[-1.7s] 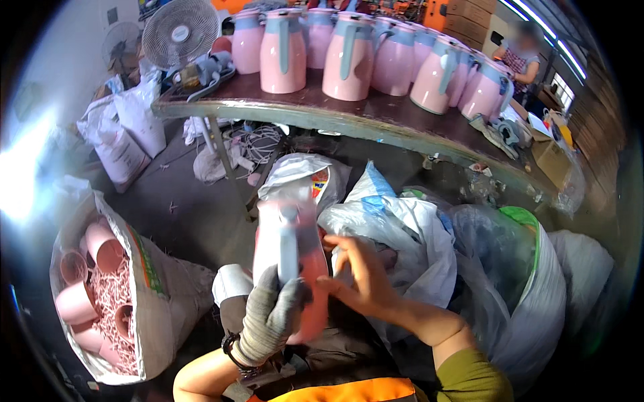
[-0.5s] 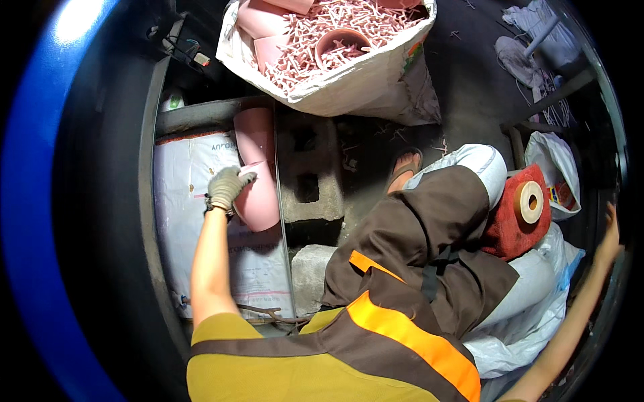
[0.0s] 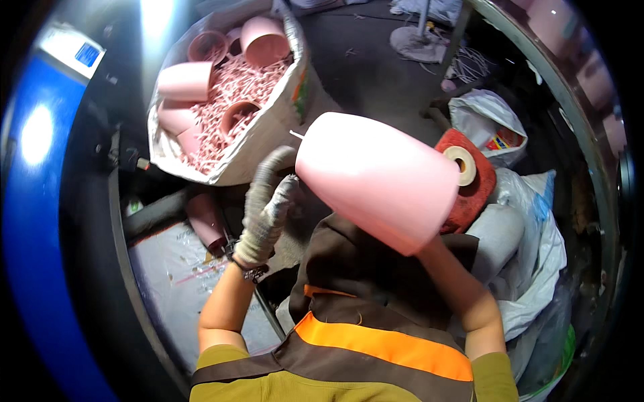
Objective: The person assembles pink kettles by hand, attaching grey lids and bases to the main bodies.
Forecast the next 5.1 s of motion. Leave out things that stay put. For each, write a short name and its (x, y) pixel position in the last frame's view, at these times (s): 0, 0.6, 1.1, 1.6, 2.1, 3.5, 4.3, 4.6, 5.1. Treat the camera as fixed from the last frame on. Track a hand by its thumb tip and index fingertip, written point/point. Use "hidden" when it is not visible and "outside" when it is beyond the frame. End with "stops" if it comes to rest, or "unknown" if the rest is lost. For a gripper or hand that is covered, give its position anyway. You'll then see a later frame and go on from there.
pink kettle body: (376, 181) (385, 221) (391, 248) (442, 270) (459, 282) (411, 266) (420, 270) (425, 270) (424, 281)
grey lid with handle: hidden hidden hidden hidden (476, 370) (492, 213) (454, 210) (451, 221) (457, 234)
left hand: (297, 180)/(298, 160) (413, 224)/(385, 189) (371, 201)/(361, 200) (466, 210)/(453, 225) (482, 238)/(482, 241) (443, 233)/(458, 231) (436, 175)/(455, 197) (430, 188)/(456, 209) (449, 232)/(459, 225)
right hand: (387, 207)/(380, 194) (427, 208)/(428, 191) (405, 49)/(425, 24) (461, 351)/(456, 352) (498, 346)/(485, 352) (521, 224)/(508, 236) (483, 208)/(467, 214) (479, 220)/(468, 212) (466, 263)/(474, 212)

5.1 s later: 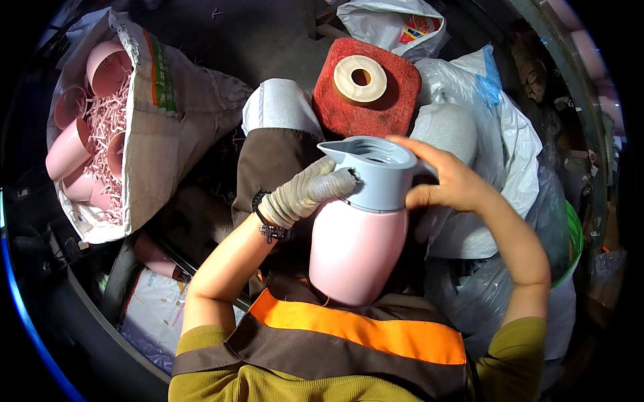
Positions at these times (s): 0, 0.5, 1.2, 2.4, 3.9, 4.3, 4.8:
pink kettle body: (356, 249) (367, 241) (385, 81) (382, 95) hidden hidden hidden
grey lid with handle: (376, 173) (397, 177) (416, 43) (426, 70) hidden hidden hidden
pink kettle body: (156, 256) (156, 256) hidden hidden (144, 265) (142, 255) (120, 328)
cream ring-shaped tool: (360, 78) (366, 78) (288, 10) (431, 28) (361, 91) stops
left hand: (360, 180)/(379, 156) (387, 96)/(368, 65) (314, 5)/outside (446, 52)/(454, 3) (175, 267)/(158, 255) (170, 265)/(155, 252) (162, 248)/(156, 235)
right hand: (403, 206)/(392, 133) (424, 231)/(397, 136) (430, 89)/(447, 10) (429, 88)/(439, 71) outside (381, 72)/(369, 37) (183, 276)/(183, 259)

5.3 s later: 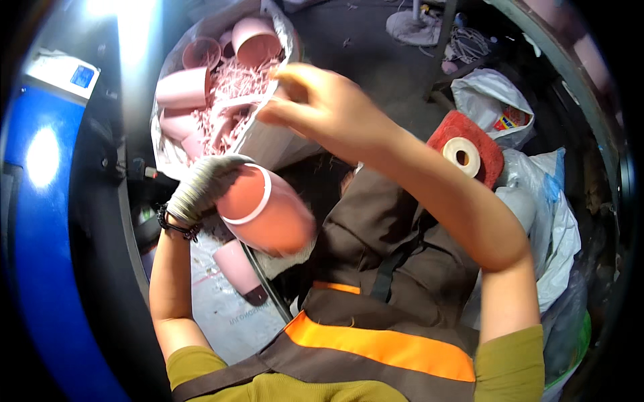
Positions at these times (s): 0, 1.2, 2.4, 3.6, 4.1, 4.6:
pink kettle body: (266, 209) (437, 233) (430, 253) (453, 264) (424, 259) (418, 263)
grey lid with handle: hidden hidden hidden (519, 223) (495, 199) (456, 200)
left hand: (240, 176)/(250, 166) (452, 193)/(453, 192) (460, 208)/(461, 202) (504, 233)/(515, 219) (453, 201)/(466, 202) (421, 152)/(456, 181)
right hand: (265, 120)/(276, 104) (513, 252)/(521, 245) (501, 337)/(496, 341) (554, 216)/(545, 196) (526, 221)/(519, 207) (491, 208)/(484, 201)

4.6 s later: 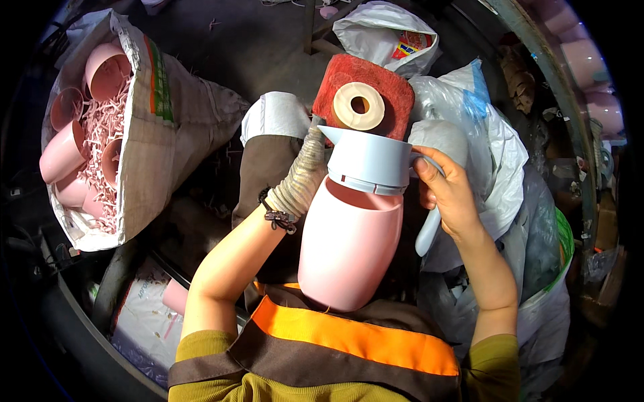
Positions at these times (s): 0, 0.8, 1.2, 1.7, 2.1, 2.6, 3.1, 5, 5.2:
pink kettle body: (348, 244) (350, 250) (349, 252) (359, 264) (354, 258) (443, 117) (380, 121) (393, 125) (471, 99)
grey lid with handle: (370, 161) (362, 166) (361, 171) (377, 187) (386, 188) (531, 103) (416, 105) (428, 104) (528, 60)
cream ring-shaped tool: (358, 106) (358, 106) (358, 106) (358, 106) (358, 106) (351, 101) (450, 40) (456, 60) outside
left hand: (309, 118)/(364, 136) (345, 170)/(367, 157) (353, 179)/(368, 163) (373, 204)/(384, 168) (369, 170)/(378, 165) (358, 119)/(358, 79) (459, 86)/(456, 11) (457, 95)/(465, 34) (411, 20)/outside
right hand: (418, 160)/(406, 151) (397, 167)/(391, 152) (394, 170)/(389, 155) (401, 233)/(388, 169) (412, 239)/(397, 185) (515, 160)/(540, 102) (418, 128)/(431, 75) (445, 128)/(442, 122) (566, 118)/(553, 114)

